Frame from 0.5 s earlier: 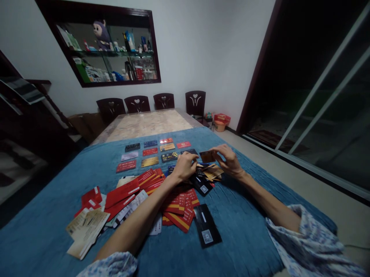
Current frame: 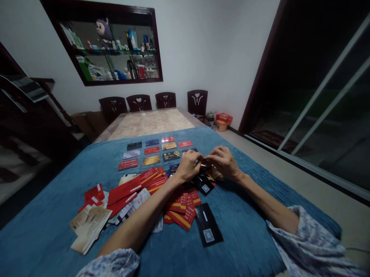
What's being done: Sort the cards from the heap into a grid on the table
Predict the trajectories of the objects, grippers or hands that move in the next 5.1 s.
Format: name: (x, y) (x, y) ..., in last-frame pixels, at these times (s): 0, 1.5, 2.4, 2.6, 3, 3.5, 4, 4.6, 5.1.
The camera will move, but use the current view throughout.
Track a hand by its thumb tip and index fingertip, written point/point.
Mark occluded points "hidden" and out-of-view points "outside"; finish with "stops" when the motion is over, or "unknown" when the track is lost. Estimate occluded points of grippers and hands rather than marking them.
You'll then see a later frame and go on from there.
gold card with dark stripe: (206, 161) (203, 157) (197, 158) (194, 158) (184, 153) (171, 146) (168, 144) stops
left hand: (200, 161)/(204, 162) (190, 163)/(196, 152) (191, 166)/(192, 157) (185, 165)/(188, 159) (174, 160)/(177, 157) (166, 153)/(165, 152) (164, 151)/(164, 148) stops
right hand: (208, 159)/(204, 159) (208, 163)/(203, 151) (202, 164)/(198, 154) (199, 164)/(196, 155) (190, 159)/(188, 153) (179, 151)/(178, 149) (175, 148)/(174, 145) stops

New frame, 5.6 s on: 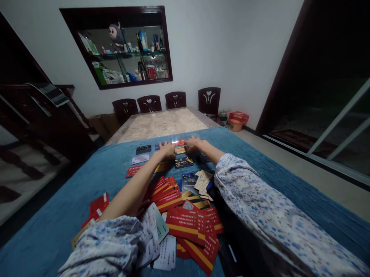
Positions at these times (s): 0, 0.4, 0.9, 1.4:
left hand: (174, 157)/(176, 151) (174, 156)/(177, 150) (191, 167)/(195, 160) (216, 186)/(221, 181)
right hand: (187, 151)/(185, 148) (197, 150)/(193, 145) (214, 158)/(211, 159) (233, 169)/(230, 169)

